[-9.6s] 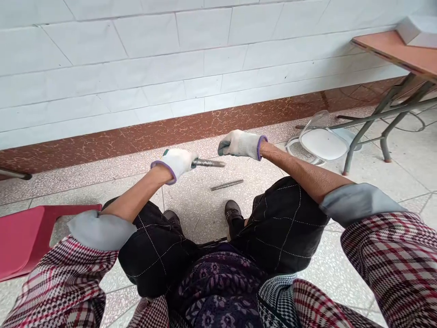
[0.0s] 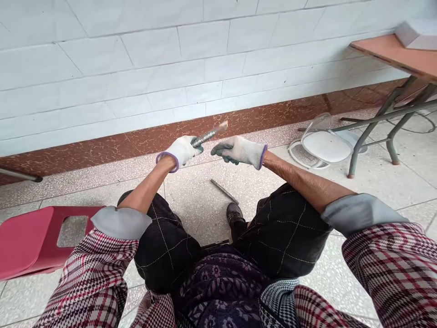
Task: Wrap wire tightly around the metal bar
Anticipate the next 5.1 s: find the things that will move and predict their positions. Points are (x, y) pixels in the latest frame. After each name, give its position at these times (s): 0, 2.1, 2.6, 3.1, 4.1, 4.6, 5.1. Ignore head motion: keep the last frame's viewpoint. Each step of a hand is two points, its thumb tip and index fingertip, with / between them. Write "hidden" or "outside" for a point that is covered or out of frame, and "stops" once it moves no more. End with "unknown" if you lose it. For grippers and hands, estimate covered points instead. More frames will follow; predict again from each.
wire-wrapped metal bar: (206, 137) (213, 137) (215, 156) (215, 148) (206, 133) (209, 144) (214, 136)
left hand: (202, 153)/(202, 150) (212, 157)/(209, 158) unknown
right hand: (219, 153)/(212, 155) (226, 150)/(218, 149) (223, 154)/(218, 151) (234, 149)/(231, 149) (222, 140)/(218, 144) (218, 148)/(214, 152) (216, 146)/(214, 148)

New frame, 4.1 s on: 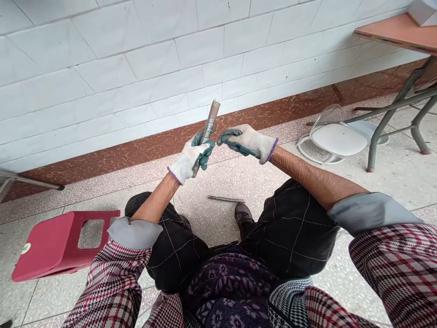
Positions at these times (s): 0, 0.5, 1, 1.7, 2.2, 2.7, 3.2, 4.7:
wire-wrapped metal bar: (206, 136) (210, 147) (215, 139) (204, 137) (203, 135) (211, 130) (205, 141) (220, 110)
thin metal rod with wire: (226, 199) (226, 199) (226, 199) (218, 205) stops
left hand: (214, 144)/(214, 136) (216, 146)/(214, 140) (203, 127)/(204, 130) (192, 129)/(192, 129) (198, 134)/(195, 127) (192, 121)/(193, 121) (197, 129)/(198, 130) (214, 140)/(217, 135)
right hand: (223, 142)/(219, 146) (220, 150)/(216, 153) (218, 148)/(216, 150) (223, 132)/(219, 134) (218, 143)/(213, 146) (212, 141)/(211, 145) (225, 134)/(222, 138) (232, 130)/(234, 124)

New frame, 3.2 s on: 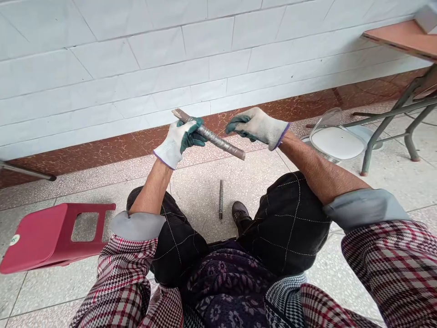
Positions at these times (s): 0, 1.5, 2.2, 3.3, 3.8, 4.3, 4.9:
wire-wrapped metal bar: (209, 135) (225, 104) (222, 115) (211, 128) stops
left hand: (201, 122)/(202, 124) (218, 135)/(221, 130) (233, 139)/(230, 144) (213, 124)/(204, 134) (216, 129)/(211, 136) (219, 133)/(211, 136) (219, 135)/(217, 135)
right hand: (230, 129)/(226, 132) (237, 125)/(238, 119) (236, 133)/(237, 128) (227, 140)/(221, 128) (227, 141)/(228, 137) (222, 145)/(226, 141) (223, 145)/(228, 143)

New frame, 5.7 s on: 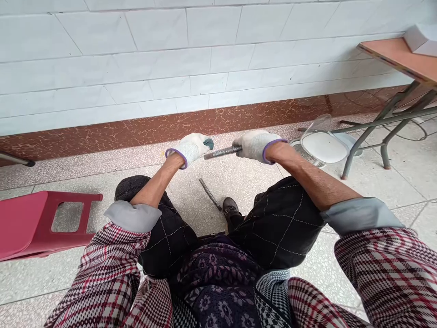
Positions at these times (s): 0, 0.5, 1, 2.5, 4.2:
wire-wrapped metal bar: (229, 150) (222, 129) (226, 157) (221, 157) (217, 154)
thin metal rod with wire: (210, 194) (210, 194) (213, 189) (194, 178) (193, 179)
left hand: (208, 150)/(212, 149) (221, 154)/(225, 153) (210, 147)/(213, 144) (206, 148)/(208, 148) (207, 150)/(210, 149)
right hand: (235, 153)/(236, 151) (234, 141)/(230, 136) (235, 155)/(234, 150) (227, 149)/(228, 148) (225, 150)/(224, 145)

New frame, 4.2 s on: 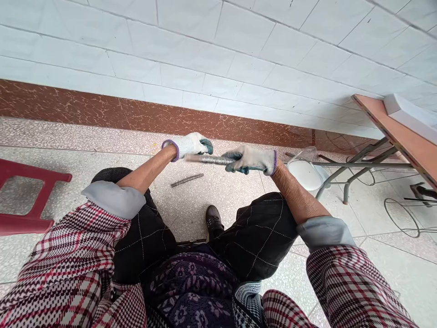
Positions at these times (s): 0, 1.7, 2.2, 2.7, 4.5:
wire-wrapped metal bar: (216, 160) (220, 162) (213, 132) (209, 138) (227, 130)
thin metal rod with wire: (187, 180) (189, 187) (191, 182) (188, 187) (195, 190)
left hand: (208, 154)/(210, 154) (209, 157)/(213, 155) (212, 148)/(212, 147) (215, 157)/(216, 154) (219, 156)/(222, 156)
right hand: (226, 159)/(225, 153) (229, 158)/(228, 155) (218, 154)/(219, 151) (216, 157)/(216, 156) (233, 146)/(233, 146)

